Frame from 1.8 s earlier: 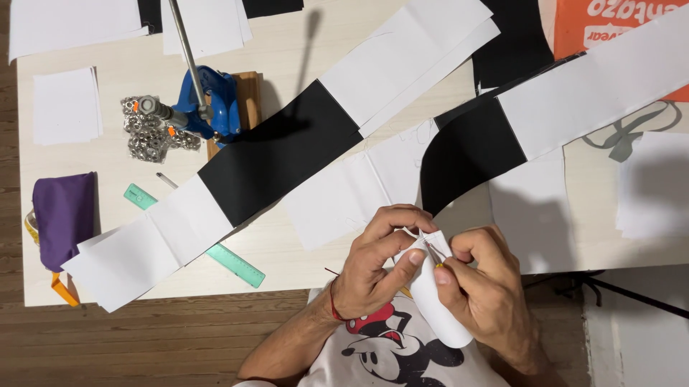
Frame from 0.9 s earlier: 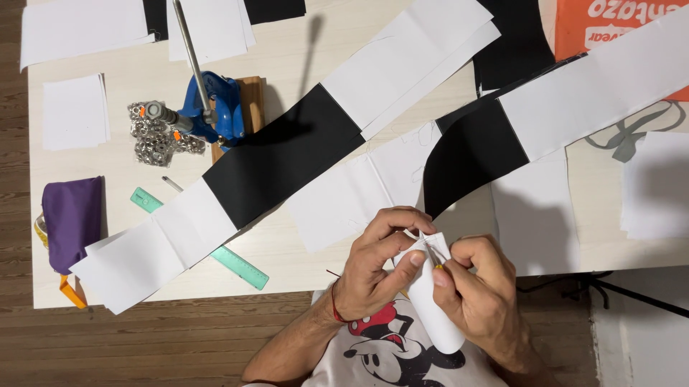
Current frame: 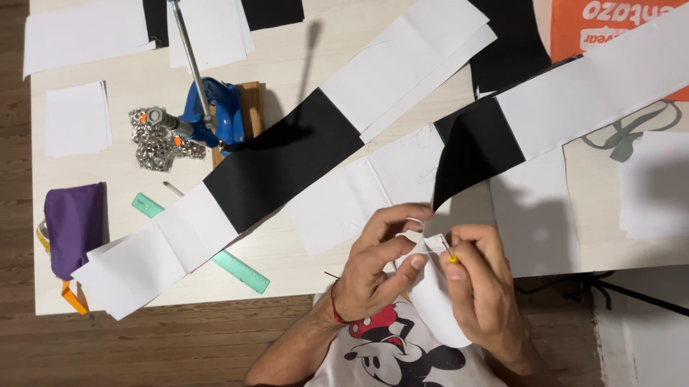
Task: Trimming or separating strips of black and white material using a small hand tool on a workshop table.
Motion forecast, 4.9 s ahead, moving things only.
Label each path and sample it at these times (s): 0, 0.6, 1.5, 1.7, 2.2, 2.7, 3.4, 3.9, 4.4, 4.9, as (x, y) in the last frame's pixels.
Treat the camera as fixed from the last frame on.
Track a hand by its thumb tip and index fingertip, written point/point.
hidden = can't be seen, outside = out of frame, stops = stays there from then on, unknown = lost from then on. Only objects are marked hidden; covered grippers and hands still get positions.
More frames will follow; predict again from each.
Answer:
yellow-handled seam ripper: (452, 258) (458, 240) (433, 337) (439, 273) (441, 266) (435, 260) (490, 231) (481, 205) (426, 281) (434, 257)
long black and white fabric strip: (474, 148) (461, 154) (447, 151) (446, 154) (450, 145) (449, 144) (450, 139) (445, 138) (436, 140) (441, 146)
left hand: (420, 259)/(422, 261) (408, 237)/(400, 240) (421, 243)/(410, 243) (419, 240)/(416, 242) (410, 254)/(421, 257) (415, 255)/(419, 262) (403, 232)/(399, 243) (417, 237)/(408, 242) (410, 231)/(406, 228) (411, 236)/(408, 236)
right hand: (455, 264)/(448, 263) (419, 234)/(443, 243) (428, 333)/(435, 311) (435, 280)/(443, 272) (440, 277)/(449, 276) (430, 266)/(444, 267) (443, 223)/(477, 249) (436, 216)/(464, 224) (426, 290)/(437, 284) (430, 261)/(450, 272)

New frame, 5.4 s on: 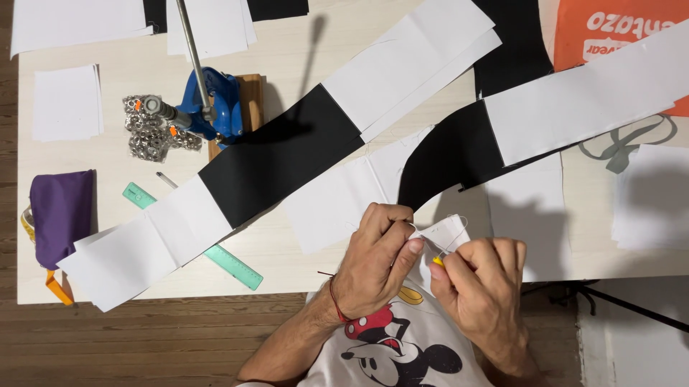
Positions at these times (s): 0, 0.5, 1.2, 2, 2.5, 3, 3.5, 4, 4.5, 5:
yellow-handled seam ripper: (437, 260) (434, 253) (422, 247) (423, 247) (419, 246) (422, 243) (424, 246) (425, 243) (480, 211) (468, 232)
long black and white fabric strip: (452, 151) (456, 154) (456, 157) (462, 162) (465, 163) (468, 171) (469, 170) (473, 171) (460, 161) (448, 157)
left hand: (415, 242)/(413, 241) (416, 238)/(416, 240) (407, 233)/(408, 240) (408, 231)/(410, 243) (404, 229)/(407, 244) (410, 231)/(412, 243) (408, 229)/(411, 245) (412, 233)/(418, 249) (412, 226)/(407, 239) (403, 231)/(390, 239)
right hand: (432, 267)/(451, 271) (434, 264)/(444, 262) (419, 251)/(435, 259) (425, 255)/(430, 260) (423, 254)/(424, 256) (426, 248)/(428, 258) (428, 253)/(429, 261) (428, 251)/(430, 261) (423, 230)/(465, 229) (422, 231)/(459, 245)

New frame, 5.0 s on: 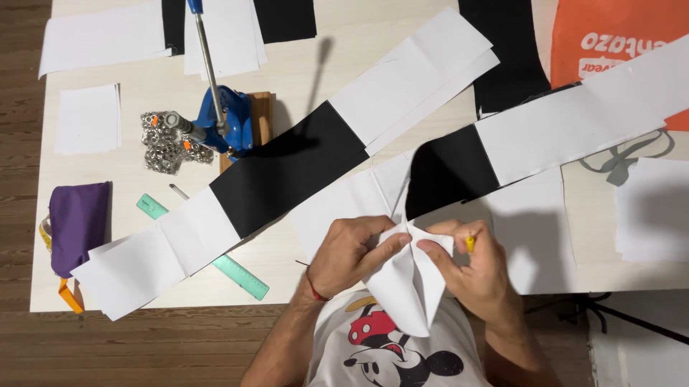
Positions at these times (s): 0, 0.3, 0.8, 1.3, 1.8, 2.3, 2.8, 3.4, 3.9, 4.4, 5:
yellow-handled seam ripper: (470, 242) (484, 211) (405, 304) (429, 265) (427, 261) (426, 263) (428, 268) (470, 260) (491, 238) (502, 221) (408, 327)
long black and white fabric strip: (450, 170) (460, 167) (437, 164) (457, 167) (464, 167) (468, 171) (471, 173) (474, 175) (460, 183) (444, 168) (430, 160)
left hand: (407, 239)/(395, 247) (409, 247)/(406, 250) (411, 235)/(403, 238) (405, 250)/(410, 254) (408, 249)/(411, 254) (409, 249)/(414, 253) (412, 254)/(417, 259) (422, 259)/(422, 267) (398, 233)/(388, 250) (409, 250)/(411, 249) (411, 233)/(408, 233)
right hand: (426, 240)/(461, 254) (425, 231)/(468, 223) (402, 319)/(408, 292) (427, 269)/(443, 273) (427, 269)/(441, 274) (426, 270)/(437, 274) (429, 274)/(441, 281) (458, 260)/(455, 253) (441, 233)/(476, 247) (447, 234)/(484, 234) (416, 331)/(421, 336)

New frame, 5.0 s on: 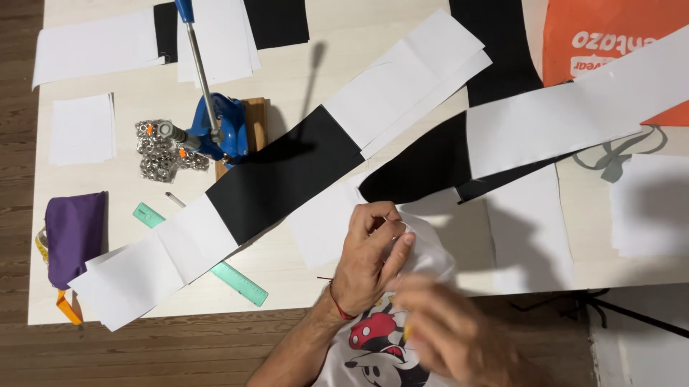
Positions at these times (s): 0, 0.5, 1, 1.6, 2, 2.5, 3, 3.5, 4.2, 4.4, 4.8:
yellow-handled seam ripper: (407, 331) (428, 256) (422, 252) (540, 214) (490, 207) (479, 201) (431, 232) (486, 210) (441, 260) (436, 265) (429, 265)
long black and white fabric strip: (424, 163) (421, 162) (425, 162) (420, 167) (410, 167) (416, 163) (396, 175) (441, 230) (437, 217) (442, 219) (431, 219)
left hand: (407, 237)/(404, 237) (399, 244)/(407, 247) (406, 251)/(415, 255) (403, 246)/(403, 251) (383, 225)/(370, 231) (356, 231)/(325, 213) (383, 236)/(382, 219) (410, 278)/(409, 282) (419, 248)/(417, 258) (414, 255)/(415, 264) (410, 261)/(407, 268)
right hand: (415, 335)/(420, 340) (430, 264)/(436, 262) (419, 259)/(435, 267) (468, 221)/(516, 227) (425, 227)/(475, 219) (433, 223)/(470, 215) (402, 243)/(419, 224) (443, 265)/(492, 221) (445, 265)/(462, 282) (440, 271)/(464, 288) (433, 272)/(458, 290)

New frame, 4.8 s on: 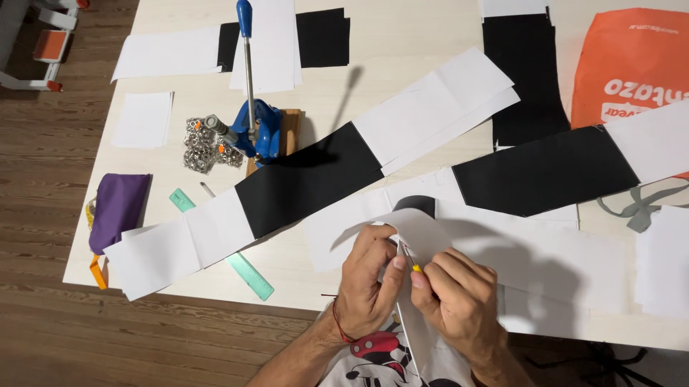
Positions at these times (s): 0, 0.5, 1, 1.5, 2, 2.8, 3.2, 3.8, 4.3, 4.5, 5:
yellow-handled seam ripper: (416, 267) (415, 269) (415, 264) (435, 249) (442, 223) (430, 220) (437, 206) (454, 208) (406, 259) (405, 258) (443, 240)
long black and white fabric strip: (422, 224) (421, 224) (419, 222) (419, 219) (401, 233) (390, 230) (387, 225) (395, 227) (399, 217) (404, 216) (408, 217)
left hand: (397, 258)/(396, 268) (395, 255)/(394, 264) (397, 256)/(395, 264) (405, 259)/(402, 267) (381, 260)/(381, 260) (379, 248)/(375, 249) (390, 258)/(382, 263) (389, 236)/(392, 248) (383, 239)/(392, 248) (387, 239)/(395, 250) (387, 248)/(386, 269)
right hand: (417, 272)/(441, 295) (418, 274)/(440, 297) (416, 269)/(438, 293) (436, 254)/(437, 265) (408, 263)/(430, 237) (405, 246)/(433, 237) (416, 250)/(437, 227) (425, 237)/(447, 211) (402, 261)/(423, 284) (403, 258)/(424, 282) (434, 247)/(423, 243)

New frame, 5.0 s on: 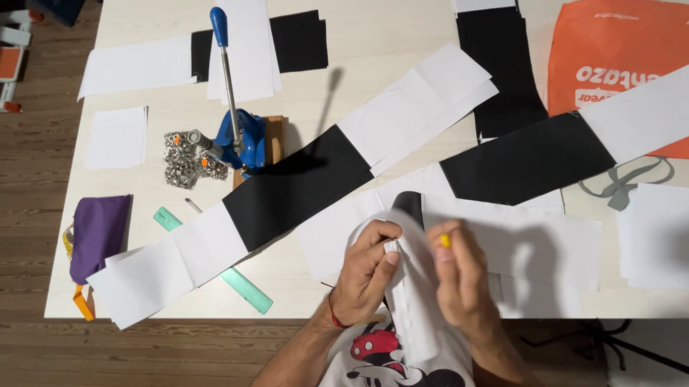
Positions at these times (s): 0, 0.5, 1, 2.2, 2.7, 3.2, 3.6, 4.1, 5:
yellow-handled seam ripper: (445, 240) (444, 228) (448, 232) (406, 264) (440, 224) (436, 246) (426, 269) (416, 272) (454, 237)
long black and white fabric strip: (409, 220) (403, 230) (379, 241) (402, 220) (398, 227) (398, 224) (403, 223) (407, 222) (398, 234)
left hand: (392, 254)/(391, 275) (374, 250)/(362, 267) (384, 296)/(393, 281) (387, 257)/(395, 260) (392, 263)/(391, 268) (405, 271)/(395, 273) (393, 254)/(399, 253) (392, 259)/(397, 261) (380, 260)/(374, 268)
right hand: (436, 248)/(424, 245) (410, 249)/(443, 248) (418, 267)/(438, 246) (402, 267)/(430, 288) (410, 264)/(429, 245) (400, 262)/(434, 262) (428, 276)/(445, 281) (412, 271)/(444, 293) (416, 256)/(440, 255)

